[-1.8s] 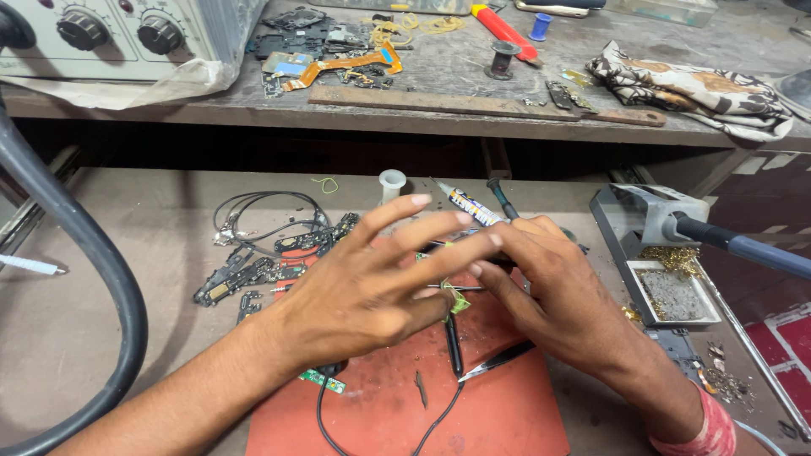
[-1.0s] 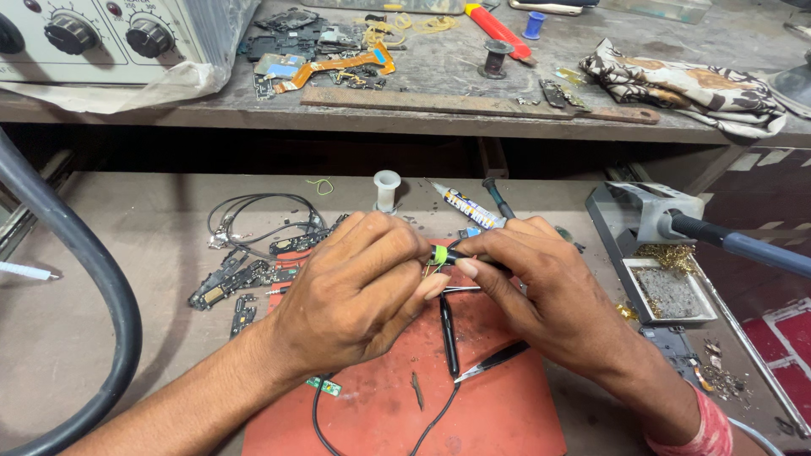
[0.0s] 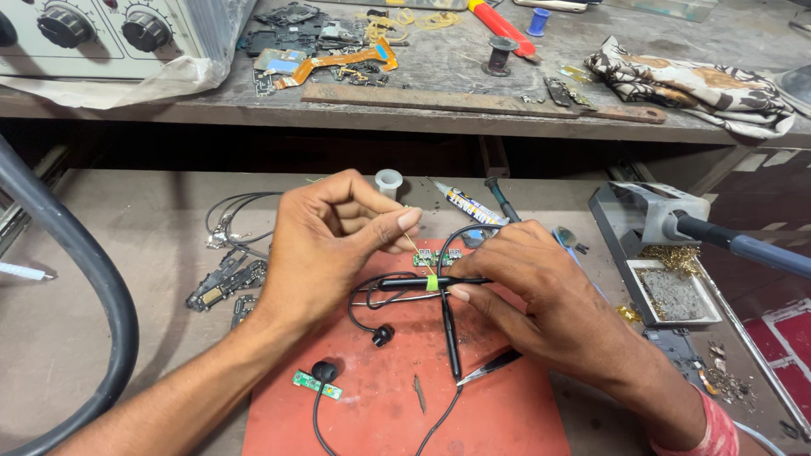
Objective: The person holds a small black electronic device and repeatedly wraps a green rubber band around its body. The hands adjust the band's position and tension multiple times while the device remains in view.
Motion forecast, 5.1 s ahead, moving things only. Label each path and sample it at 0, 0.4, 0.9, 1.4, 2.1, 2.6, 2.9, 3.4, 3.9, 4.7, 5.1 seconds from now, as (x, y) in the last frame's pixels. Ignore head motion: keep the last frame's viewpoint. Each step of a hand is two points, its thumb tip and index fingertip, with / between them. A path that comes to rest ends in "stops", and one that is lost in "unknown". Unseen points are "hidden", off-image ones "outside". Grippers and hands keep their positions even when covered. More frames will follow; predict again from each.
black neckband earphones: (422, 284) (424, 271) (418, 295) (427, 269) (466, 252) (438, 251) (438, 248) (456, 259) (421, 289) (419, 316) (428, 283)
green rubber band: (431, 280) (437, 268) (430, 291) (442, 274) (451, 262) (449, 253) (451, 253) (463, 307) (433, 285) (430, 308) (442, 280)
left hand: (409, 216)/(398, 221) (414, 229)/(404, 256) (424, 278)/(427, 281) (428, 303)/(453, 296) (436, 310)/(457, 286) (440, 304)/(447, 288) (444, 312)/(443, 290) (452, 315)/(441, 299) (421, 232)/(399, 231) (414, 237)/(391, 248) (409, 266)/(426, 248)
right hand: (469, 299)/(456, 274) (467, 290)/(463, 268) (458, 310)/(446, 280) (465, 286)/(468, 272) (476, 265)/(476, 247) (473, 267)/(470, 249) (475, 268)/(478, 250) (474, 277)/(463, 252) (465, 307)/(452, 282) (456, 327)/(446, 304) (465, 296)/(453, 272)

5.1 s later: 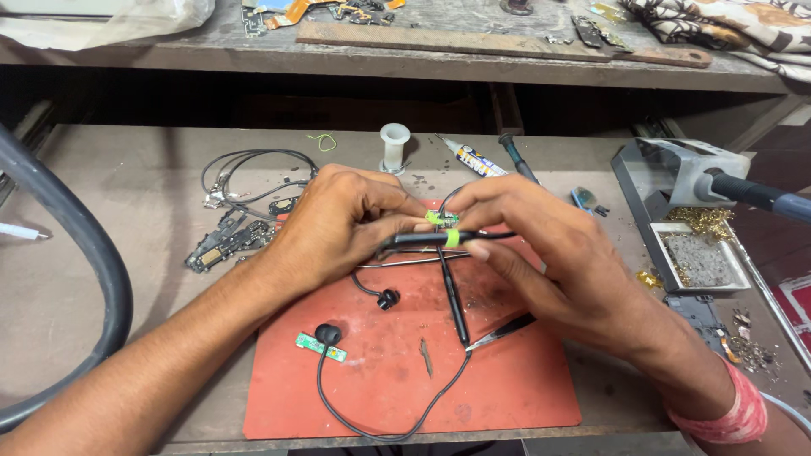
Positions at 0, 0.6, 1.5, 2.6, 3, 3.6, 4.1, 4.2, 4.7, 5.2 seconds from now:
black neckband earphones: (435, 238) (438, 221) (444, 206) (476, 208) (478, 213) (475, 236) (448, 234) (443, 233) (475, 245) (496, 221)
green rubber band: (450, 236) (455, 223) (458, 212) (462, 246) (426, 249) (441, 240) (454, 233) (456, 232) (466, 222) (476, 212)
left hand: (414, 222)/(432, 203) (415, 229)/(452, 171) (457, 271)/(434, 241) (458, 243)/(464, 227) (440, 197)/(448, 196) (465, 216)/(463, 224) (478, 276)/(473, 270) (474, 297)/(485, 284) (466, 321)/(467, 311) (470, 260)/(463, 222)
right hand: (474, 252)/(462, 226) (475, 235)/(467, 216) (479, 226)/(477, 212) (485, 224)/(480, 204) (480, 228)/(482, 212) (472, 254)/(463, 222) (489, 248)/(472, 230) (488, 249)/(463, 223) (488, 261)/(463, 230) (482, 232)/(482, 211)

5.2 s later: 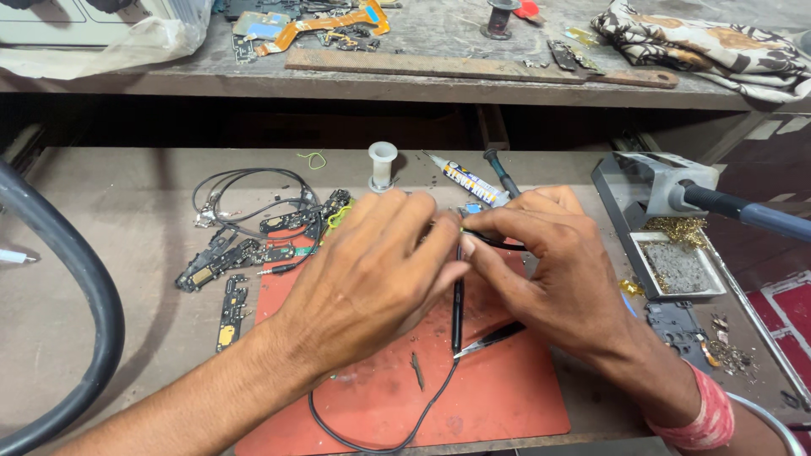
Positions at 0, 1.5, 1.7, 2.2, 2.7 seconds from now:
black neckband earphones: (482, 237) (441, 230) stops
left hand: (457, 276)/(449, 240) (324, 135)/(337, 116) (328, 130)/(330, 131) (329, 121)/(301, 119) (403, 197)/(388, 180)

